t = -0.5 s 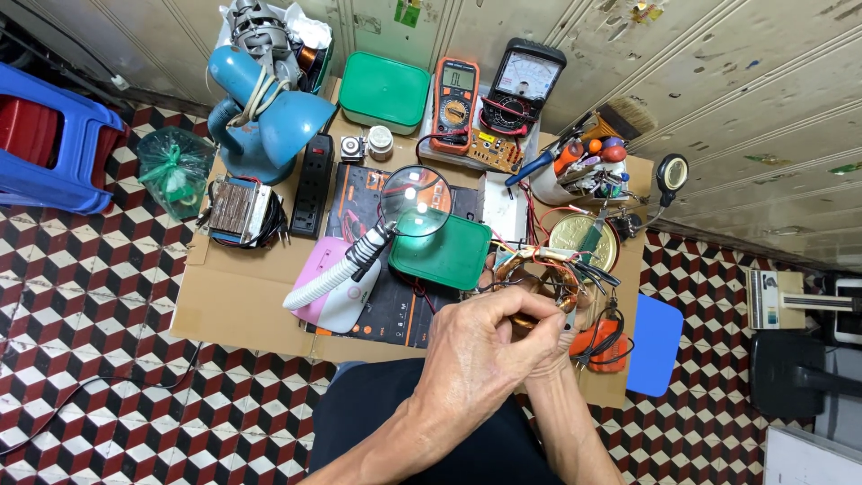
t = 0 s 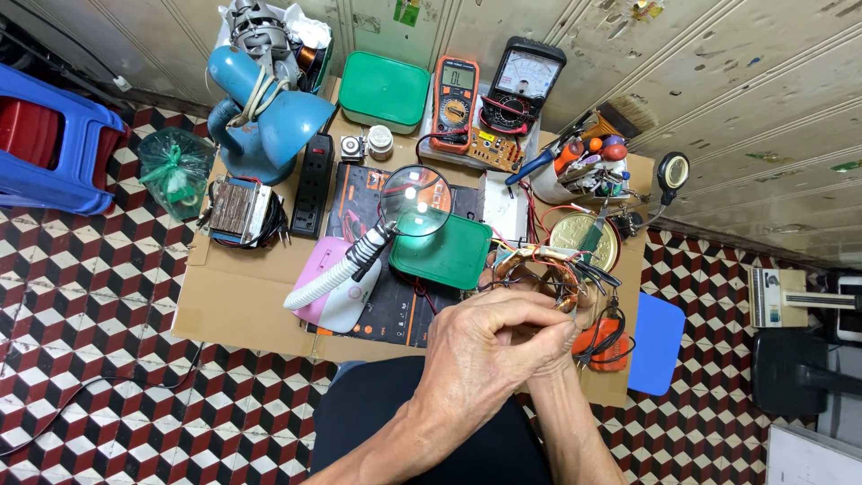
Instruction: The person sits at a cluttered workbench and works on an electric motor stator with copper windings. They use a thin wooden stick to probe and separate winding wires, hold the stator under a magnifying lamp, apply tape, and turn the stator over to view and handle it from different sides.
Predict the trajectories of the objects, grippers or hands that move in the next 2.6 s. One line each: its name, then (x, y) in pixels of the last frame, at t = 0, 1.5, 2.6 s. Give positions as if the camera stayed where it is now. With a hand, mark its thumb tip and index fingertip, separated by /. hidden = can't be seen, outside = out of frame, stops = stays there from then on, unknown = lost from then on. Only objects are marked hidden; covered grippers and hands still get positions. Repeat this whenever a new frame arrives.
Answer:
left hand: (563, 333)/(558, 319) (550, 368)/(536, 323) (540, 346)/(503, 234)
right hand: (579, 290)/(527, 272) (586, 282)/(499, 258) (582, 285)/(481, 274)

